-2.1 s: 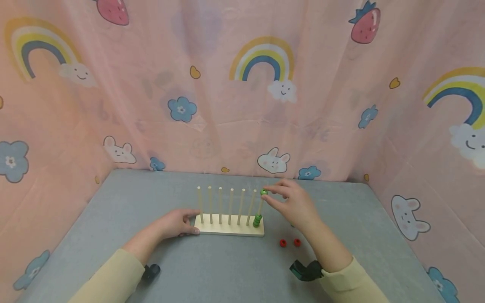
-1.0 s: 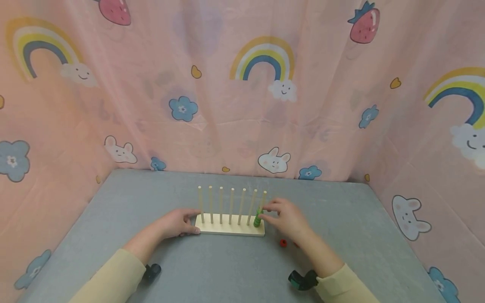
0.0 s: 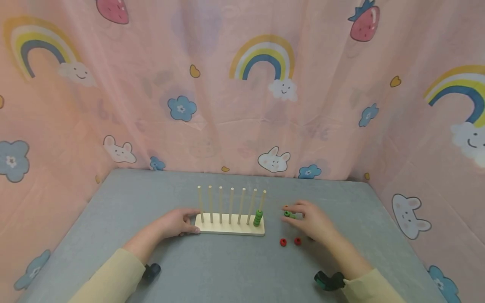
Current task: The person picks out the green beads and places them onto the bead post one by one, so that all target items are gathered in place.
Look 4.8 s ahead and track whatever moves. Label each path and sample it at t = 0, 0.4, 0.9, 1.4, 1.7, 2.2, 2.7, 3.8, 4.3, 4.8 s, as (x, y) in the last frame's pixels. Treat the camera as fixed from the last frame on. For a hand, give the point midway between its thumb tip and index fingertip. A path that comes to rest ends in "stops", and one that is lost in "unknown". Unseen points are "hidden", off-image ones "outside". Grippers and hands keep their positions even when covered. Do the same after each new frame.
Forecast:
green bead: hidden (293, 222) (293, 222) (293, 222) (293, 222) (294, 222) (295, 222) (293, 215) (285, 208) (274, 194)
right hand: (289, 214) (301, 217) (304, 223) (301, 224) (300, 223) (301, 222) (300, 223) (297, 218) (291, 209) (280, 195)

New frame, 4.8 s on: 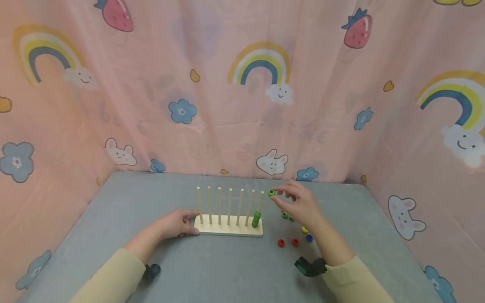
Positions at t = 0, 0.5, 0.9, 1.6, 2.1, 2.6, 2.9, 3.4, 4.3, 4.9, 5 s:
green bead: (271, 194) (263, 189) (262, 192) (259, 206) (258, 211) stops
right hand: (277, 194) (269, 190) (268, 193) (266, 207) (265, 212) (271, 209) (283, 209) (300, 213) (296, 218) stops

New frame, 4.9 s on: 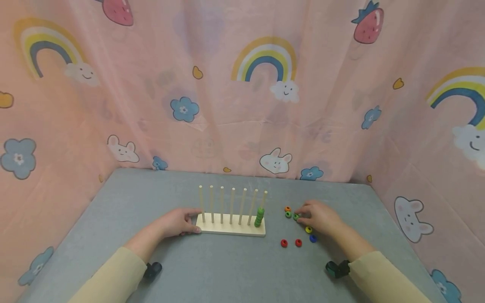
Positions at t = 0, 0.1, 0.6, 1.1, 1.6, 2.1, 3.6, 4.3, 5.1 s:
green bead: (296, 216) (297, 216) (297, 214) (293, 205) (287, 196) (275, 189) (263, 205) stops
right hand: (302, 218) (302, 218) (303, 215) (299, 207) (293, 198) (282, 189) (269, 207) (271, 208) (304, 209)

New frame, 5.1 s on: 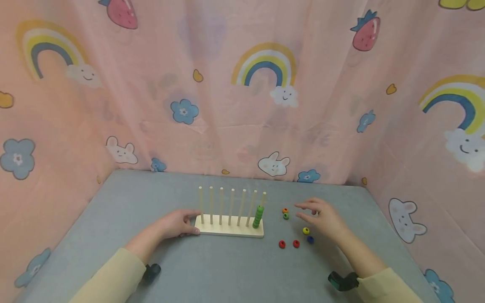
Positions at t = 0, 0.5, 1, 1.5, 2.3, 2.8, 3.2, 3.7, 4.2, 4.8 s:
green bead: (286, 216) (286, 216) (286, 216) (285, 216) (285, 212) (279, 203) (274, 191) (269, 191) (265, 193) (261, 204)
right hand: (301, 210) (297, 213) (291, 216) (291, 216) (290, 215) (285, 203) (280, 190) (275, 190) (272, 191) (268, 204)

